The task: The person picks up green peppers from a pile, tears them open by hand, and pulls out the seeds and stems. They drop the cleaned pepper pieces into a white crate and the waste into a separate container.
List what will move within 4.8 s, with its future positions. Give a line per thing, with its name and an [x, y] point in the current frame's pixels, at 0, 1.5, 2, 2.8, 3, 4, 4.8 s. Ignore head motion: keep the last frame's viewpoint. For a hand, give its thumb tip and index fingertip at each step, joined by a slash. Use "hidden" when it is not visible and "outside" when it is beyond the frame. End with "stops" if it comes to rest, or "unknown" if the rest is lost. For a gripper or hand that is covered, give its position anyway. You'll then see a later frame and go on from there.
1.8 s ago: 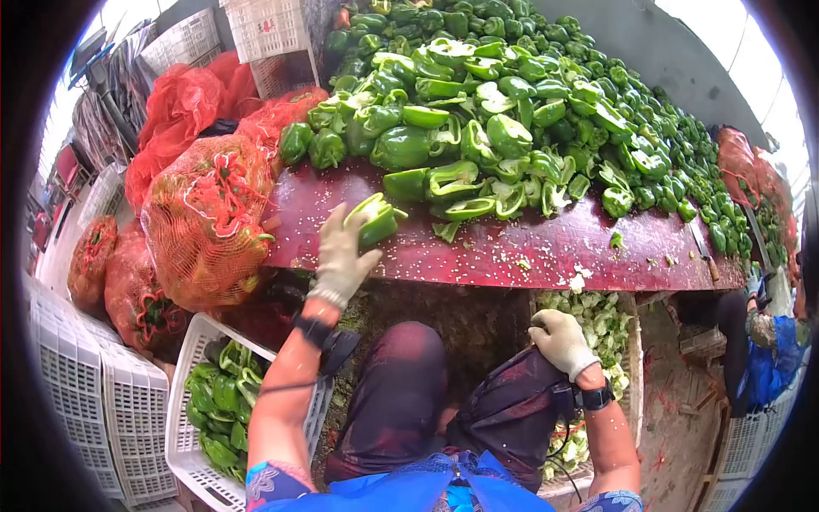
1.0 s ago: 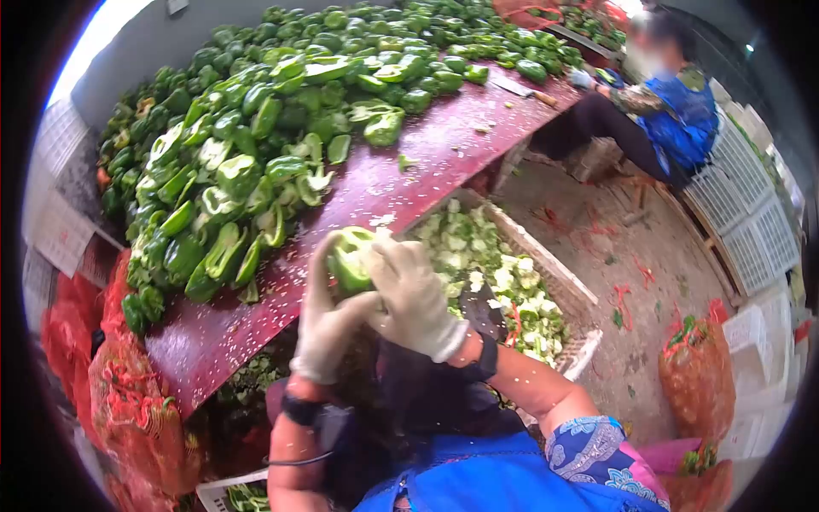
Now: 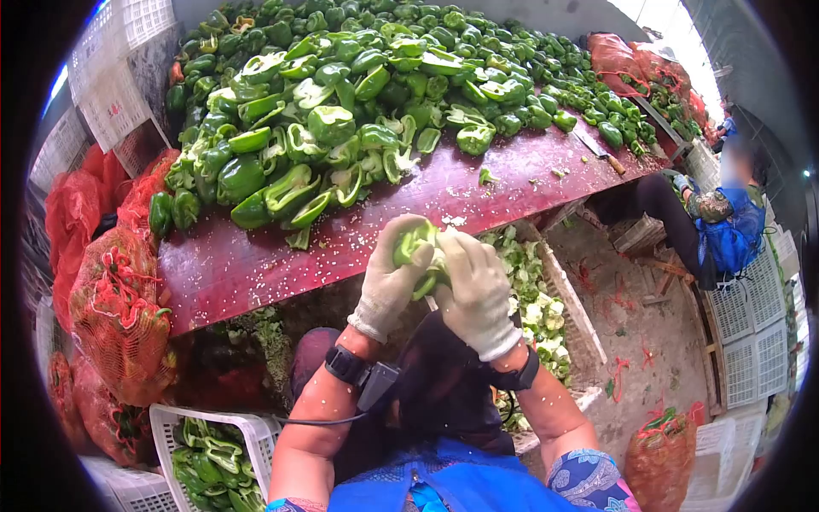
green bell pepper half: [420, 256] [426, 280] [444, 286] [425, 268] [425, 264] [469, 268] [200, 435]
left hand: [427, 247]/[423, 222] [435, 264]/[437, 240] [450, 263]/[455, 252] [419, 272]/[433, 224] [424, 266]/[430, 227] [453, 264]/[460, 234] [192, 442]/[176, 429]
right hand: [441, 281]/[442, 244] [420, 295]/[410, 272] [454, 285]/[457, 274] [421, 306]/[418, 308] [417, 305]/[416, 309] [478, 268]/[482, 226] [381, 225]/[370, 211]

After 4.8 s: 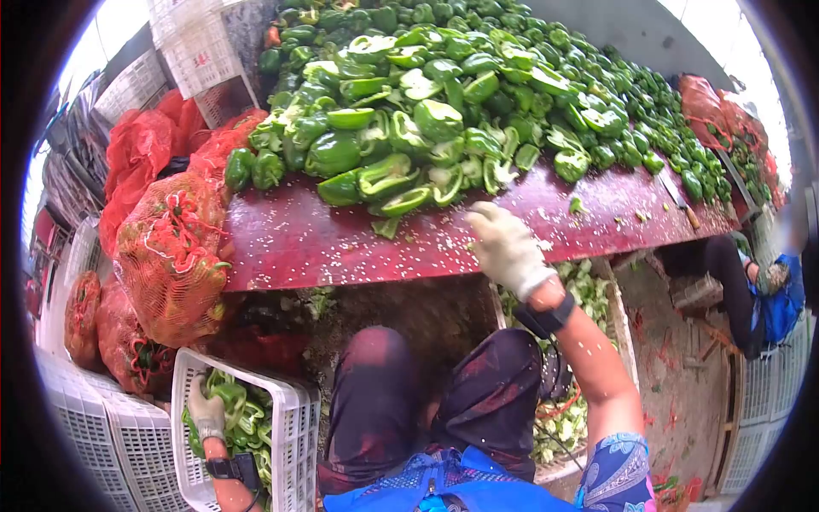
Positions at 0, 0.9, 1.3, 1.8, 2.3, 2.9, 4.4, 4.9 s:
long green pepper slice: [404, 202] [516, 271] [510, 291] [504, 278] [504, 272] [438, 270] [471, 273] [458, 233]
curved green pepper piece: [447, 187] [447, 187] [447, 187] [447, 187] [447, 187] [439, 188] [501, 254] [497, 241]
left hand: [215, 395]/[202, 378] [528, 282]/[536, 239] [533, 265]/[543, 255] [513, 253]/[527, 254] [499, 232]/[525, 235] [413, 223]/[418, 221] [488, 240]/[500, 242] [484, 238]/[480, 225]
right hand: [477, 234]/[470, 218] [563, 270]/[555, 242] [524, 315]/[531, 295] [524, 302]/[520, 293] [508, 302]/[508, 282] [458, 201]/[446, 189] [490, 287]/[488, 271] [596, 278]/[613, 243]

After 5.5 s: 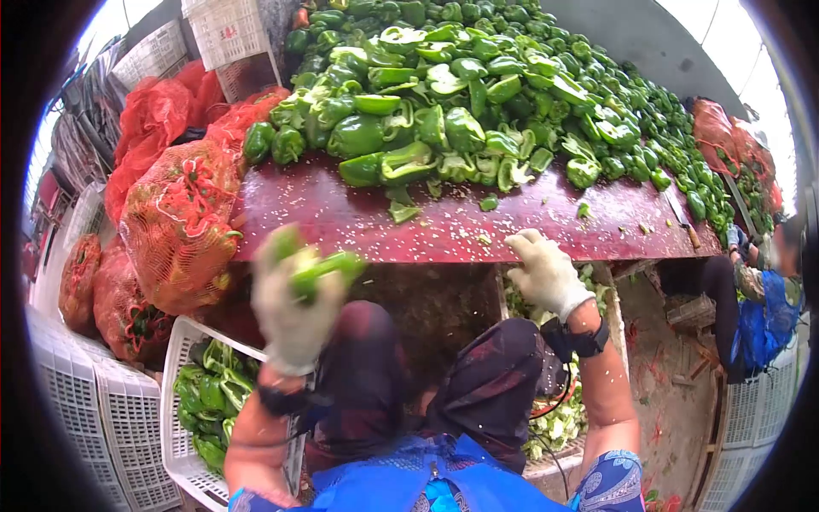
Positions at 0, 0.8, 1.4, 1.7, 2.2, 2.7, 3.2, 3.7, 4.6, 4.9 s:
glossy green pepper half: [361, 170] [364, 167] [472, 227] [524, 248] [517, 255] [518, 275] [527, 283] [512, 296] [509, 305] [511, 290]
left hand: [325, 275]/[306, 247] [363, 186]/[353, 155] [438, 261]/[455, 217] [552, 282]/[522, 213] [520, 227]/[509, 221] [534, 263]/[528, 217] [542, 267]/[537, 249] [534, 278]/[531, 264] [529, 310]/[532, 282] [529, 285]/[514, 253]
right hand: [514, 272]/[511, 244] [480, 236]/[477, 210] [501, 216]/[482, 184] [563, 251]/[548, 227] [537, 266]/[541, 247] [535, 281]/[526, 257] [529, 300]/[528, 271] [507, 308]/[516, 279] [509, 332]/[504, 315] [503, 313]/[514, 300]

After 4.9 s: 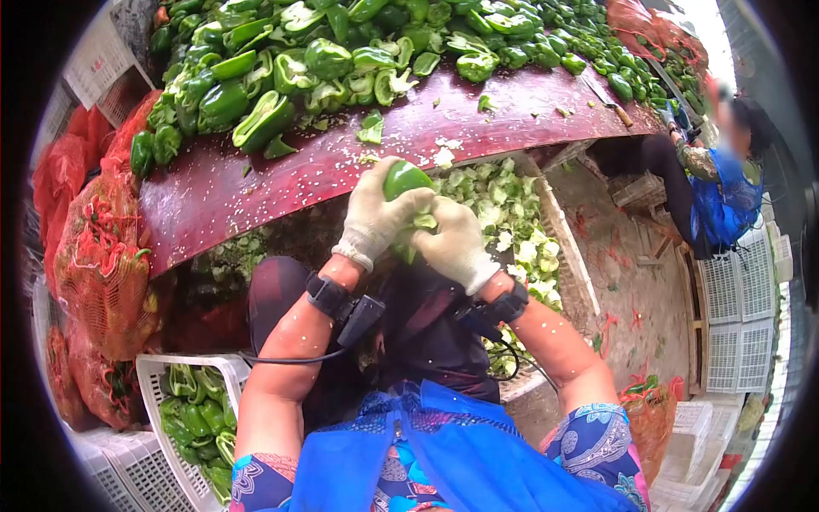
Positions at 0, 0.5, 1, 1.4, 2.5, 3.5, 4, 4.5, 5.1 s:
glossy green pepper half: [408, 205] [394, 205] [408, 193] [405, 197] [408, 170] [344, 199] [354, 237] [195, 413] hidden
left hand: [425, 193]/[402, 163] [390, 165]/[398, 166] [423, 185]/[410, 154] [397, 159]/[411, 142] [437, 183]/[420, 131] [286, 156]/[366, 147] [353, 216]/[377, 179] [183, 417]/[185, 375] [234, 134]/[219, 127]
right hand: [406, 232]/[416, 214] [420, 229]/[426, 213] [401, 225]/[414, 216] [434, 223]/[422, 214] [504, 181]/[513, 172] [399, 206]/[412, 181] [376, 174]/[380, 144] [222, 382]/[187, 351] [321, 176]/[326, 185]

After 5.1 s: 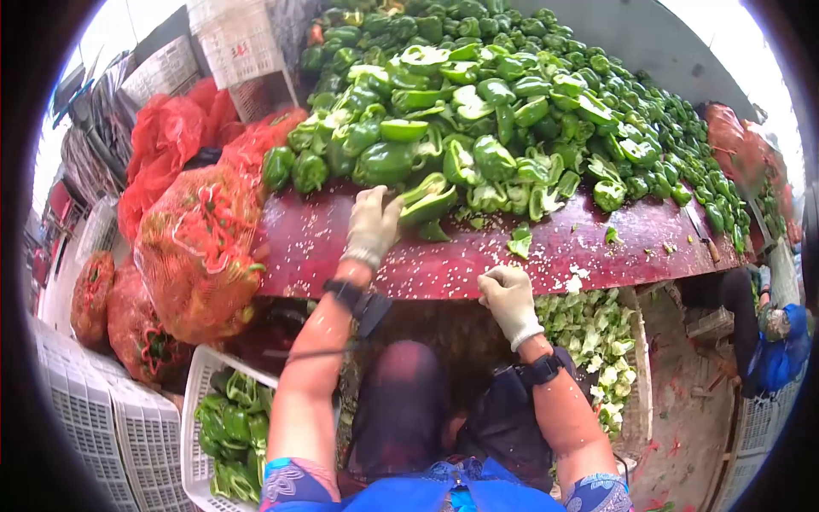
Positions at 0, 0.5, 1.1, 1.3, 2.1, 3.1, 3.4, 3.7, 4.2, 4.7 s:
large split green pepper: [426, 201] [455, 235] [526, 332] [525, 339] [514, 343] [512, 325] [427, 262] [452, 269] [453, 341] [261, 468]
left hand: [399, 203]/[382, 188] [416, 243]/[428, 212] [518, 334]/[525, 290] [519, 333]/[530, 292] [521, 317]/[525, 297] [490, 289]/[506, 282] [427, 241]/[432, 229] [477, 274]/[482, 258] [464, 377]/[468, 359] [216, 441]/[203, 431]
right hand: [478, 277]/[479, 287] [461, 271]/[490, 224] [549, 349]/[547, 300] [544, 326]/[557, 283] [592, 311]/[600, 283] [561, 321]/[551, 304] [630, 313]/[630, 297] [600, 316]/[609, 295] [496, 326]/[487, 312] [439, 241]/[434, 222]

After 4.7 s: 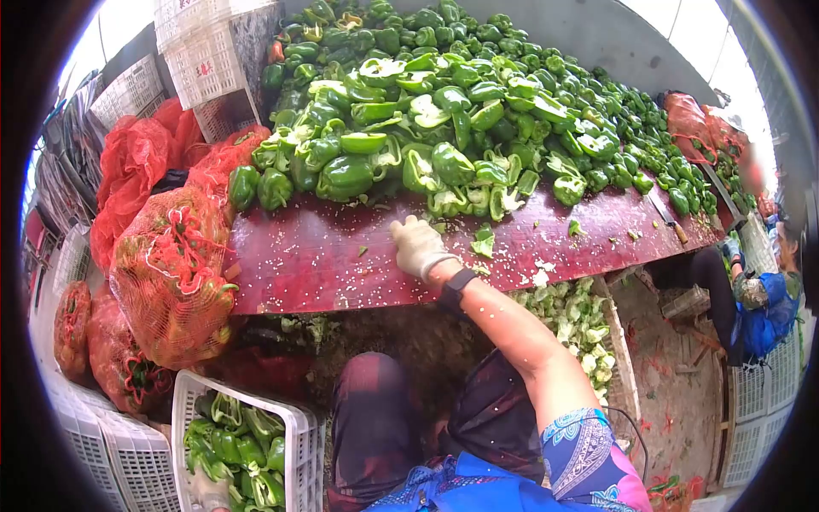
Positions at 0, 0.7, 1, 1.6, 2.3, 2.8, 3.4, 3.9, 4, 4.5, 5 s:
round green pepper half: [418, 170] [402, 220] [428, 285] [472, 298] [527, 312] [447, 303] [323, 328] hidden hidden hidden hidden
ragged green pepper piece: [447, 201] [447, 201] [447, 201] [447, 201] [447, 201] [447, 201] [447, 201] [431, 212] [446, 228] [469, 262] [477, 287]
left hand: [208, 466]/[194, 457] [330, 291]/[350, 298] [395, 250]/[438, 258] [465, 292]/[472, 265] [518, 332]/[544, 315] [420, 286]/[440, 252] [316, 331]/[306, 282] [213, 387]/[194, 371] [260, 350]/[244, 330] [471, 259]/[456, 228] [467, 253]/[483, 265]
right hand: [403, 248]/[398, 230] [431, 217]/[425, 208] [467, 289]/[445, 265] [467, 328]/[466, 308] [522, 304]/[534, 267] [502, 299]/[498, 280] [501, 251]/[494, 242] [440, 219]/[439, 214] [452, 230]/[448, 221] [473, 298]/[471, 263] [477, 311]/[482, 300]

